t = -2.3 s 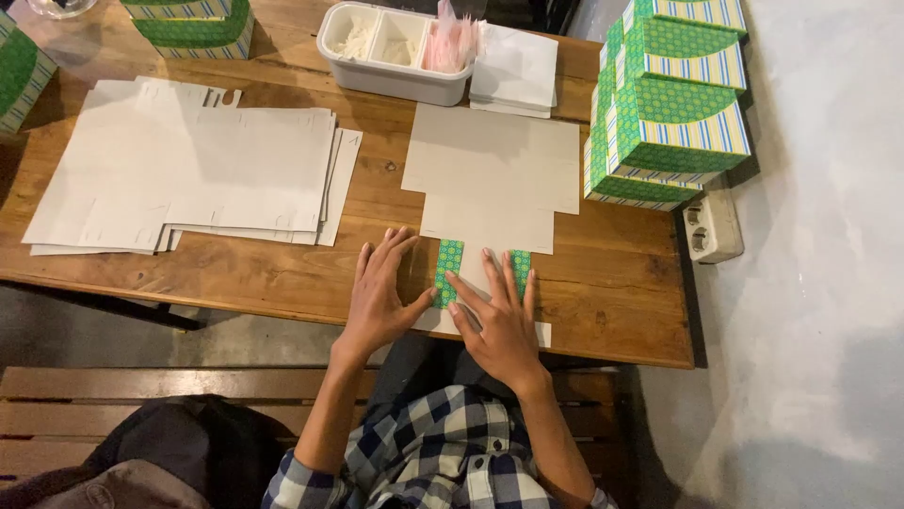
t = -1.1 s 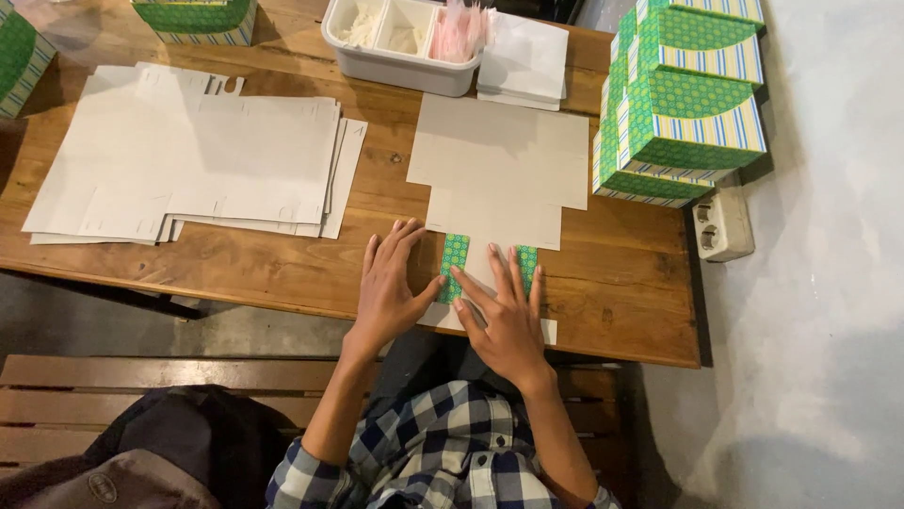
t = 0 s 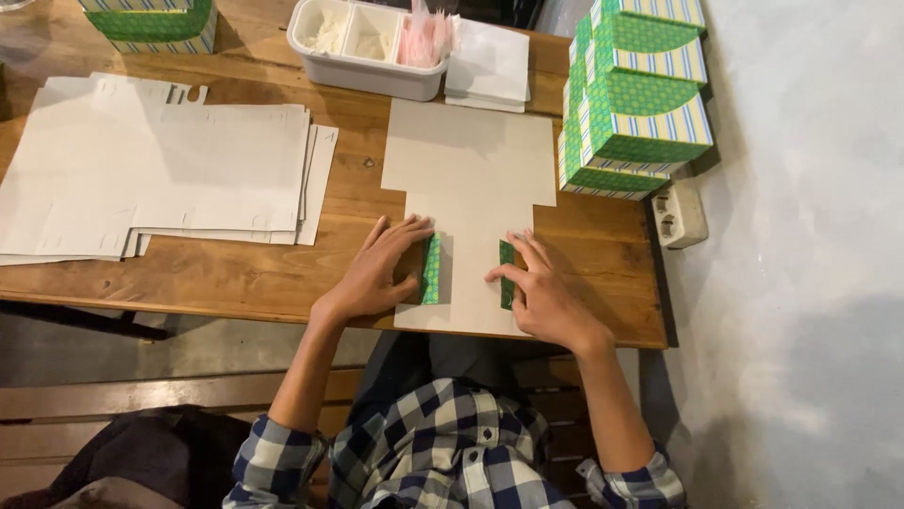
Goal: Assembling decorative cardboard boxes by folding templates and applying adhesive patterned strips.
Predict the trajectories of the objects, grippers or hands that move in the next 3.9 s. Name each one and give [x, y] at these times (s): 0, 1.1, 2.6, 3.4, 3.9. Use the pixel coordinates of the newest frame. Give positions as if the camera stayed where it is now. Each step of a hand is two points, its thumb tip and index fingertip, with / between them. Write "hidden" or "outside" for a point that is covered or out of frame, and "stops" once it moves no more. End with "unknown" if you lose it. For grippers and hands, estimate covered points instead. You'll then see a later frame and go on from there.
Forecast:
green patterned cardboard box template: [468, 212] [483, 311] [451, 248] [446, 221] [445, 218]
left hand: [413, 281]/[435, 233] [405, 346]/[400, 323] [442, 198]/[442, 145] [483, 200]/[491, 159] [482, 201]/[487, 161]
right hand: [522, 300]/[487, 284] [589, 278]/[596, 273] [505, 169]/[511, 169] [501, 166]/[505, 168] [508, 155]/[496, 154]

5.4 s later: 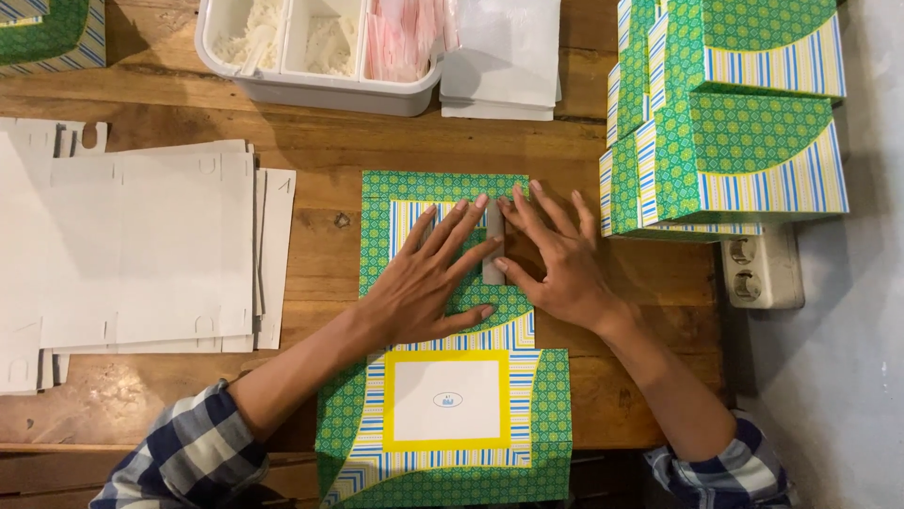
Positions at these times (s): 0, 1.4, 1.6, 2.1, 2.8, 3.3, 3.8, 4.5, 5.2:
left hand: [495, 312]/[499, 237] [497, 297]/[492, 242] [492, 287]/[484, 242] [485, 278]/[480, 245] [486, 280]/[479, 246] [484, 280]/[481, 243] [486, 278]/[481, 243] [400, 253]/[352, 179] [407, 267]/[375, 173]
right hand: [495, 262]/[512, 190] [494, 224]/[518, 154] [493, 250]/[517, 164] [489, 284]/[515, 167] [494, 233]/[519, 162] [501, 191]/[521, 145] [496, 212]/[509, 160] [494, 274]/[479, 205] [495, 277]/[461, 226]

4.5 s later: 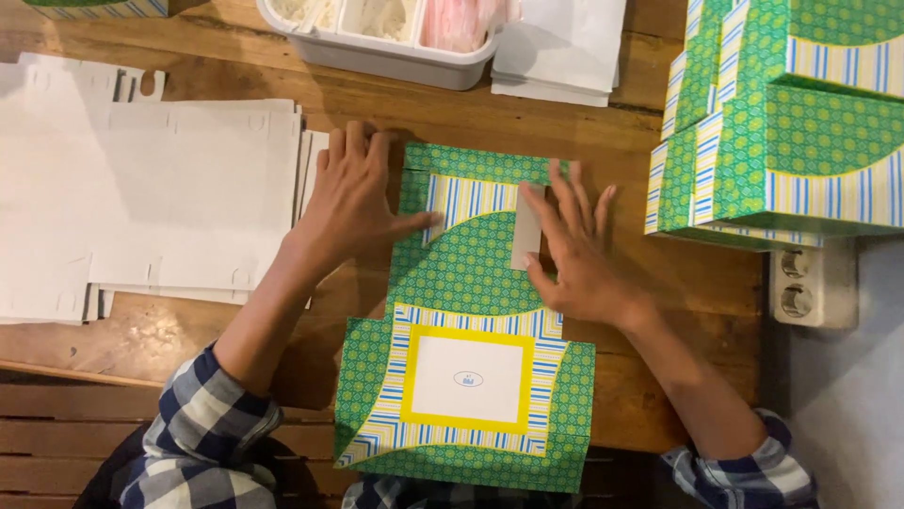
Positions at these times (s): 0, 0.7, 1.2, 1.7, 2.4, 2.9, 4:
left hand: [432, 229]/[392, 149] [438, 243]/[416, 145] [446, 219]/[416, 139] [455, 201]/[434, 142] [430, 173]/[435, 121] [414, 217]/[413, 204] [445, 208]/[437, 206]
right hand: [525, 260]/[519, 187] [527, 263]/[497, 207] [495, 266]/[498, 202] [495, 266]/[498, 203] [492, 264]/[502, 199] [502, 262]/[486, 217] [474, 270]/[461, 225]

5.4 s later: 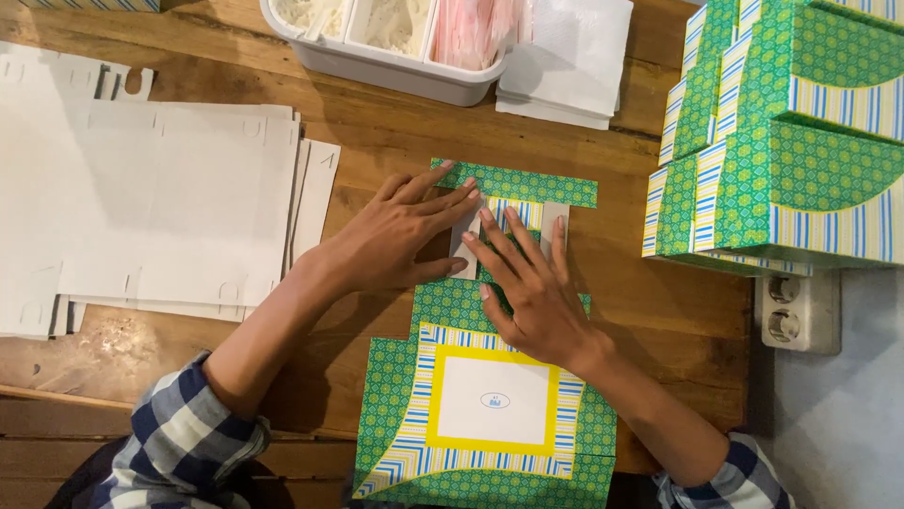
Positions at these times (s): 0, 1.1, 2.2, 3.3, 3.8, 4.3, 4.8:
left hand: [463, 268]/[479, 199] [445, 221]/[470, 173] [458, 232]/[468, 161] [454, 274]/[469, 164] [458, 192]/[464, 169] [457, 226]/[469, 163] [457, 268]/[470, 171]

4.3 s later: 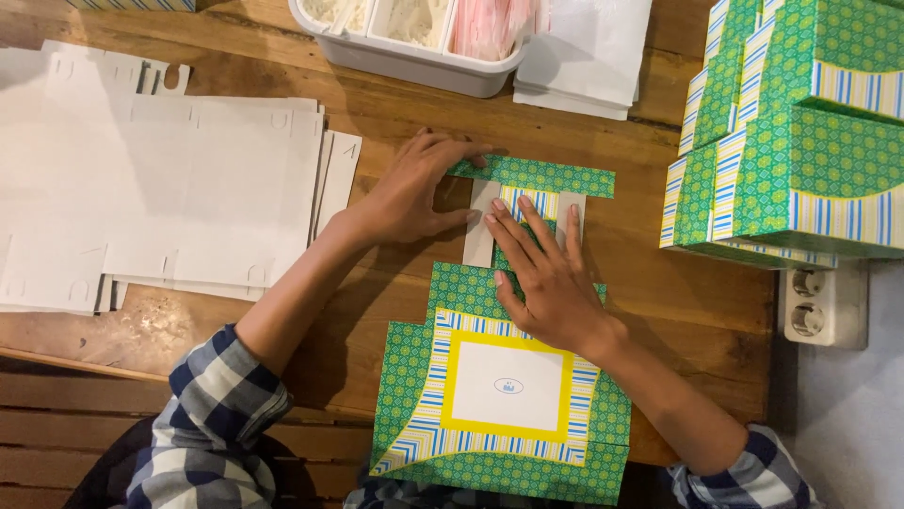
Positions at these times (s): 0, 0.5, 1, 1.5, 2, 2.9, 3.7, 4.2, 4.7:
green patterned cardboard box template: [514, 320] [513, 319] [514, 318] [512, 314] [515, 315] [512, 353] [596, 378] [595, 342] [531, 340]
left hand: [473, 216]/[486, 155] [473, 257]/[487, 163] [470, 201]/[486, 160] [474, 199]/[484, 160] [476, 264]/[492, 167] [482, 333]/[484, 154] [722, 298]/[693, 150] [643, 283]/[623, 194] [547, 293]/[545, 222]
right hand: [501, 274]/[483, 218] [502, 274]/[483, 219] [500, 273]/[483, 219] [501, 271]/[484, 218] [502, 267]/[497, 211] [584, 250]/[582, 216] [597, 297]/[552, 269] [572, 275]/[549, 250] [559, 248]/[546, 227]

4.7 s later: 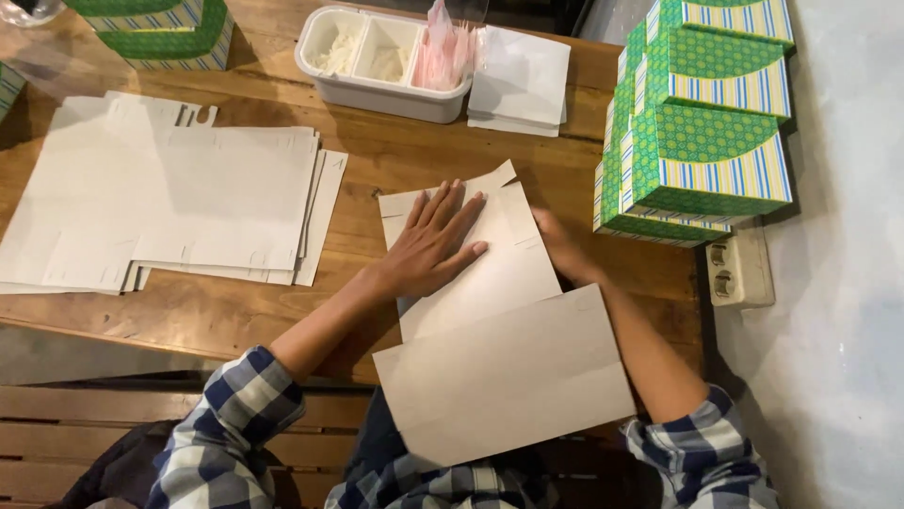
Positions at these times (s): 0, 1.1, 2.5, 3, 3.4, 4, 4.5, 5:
green patterned cardboard box template: [483, 304] [450, 295] [450, 304] [440, 303] [440, 300] [448, 296] stops
left hand: [484, 249]/[484, 200] [484, 255]/[486, 206] [418, 247]/[395, 170] [417, 239]/[395, 177] [418, 238]/[406, 165] [430, 220]/[414, 158] [440, 209]/[424, 154] [441, 189]/[434, 179]
right hand: [504, 230]/[495, 217] [495, 219]/[499, 209] [495, 257]/[458, 215] [494, 254]/[467, 210] [486, 245]/[468, 210] [491, 242]/[480, 210] stops

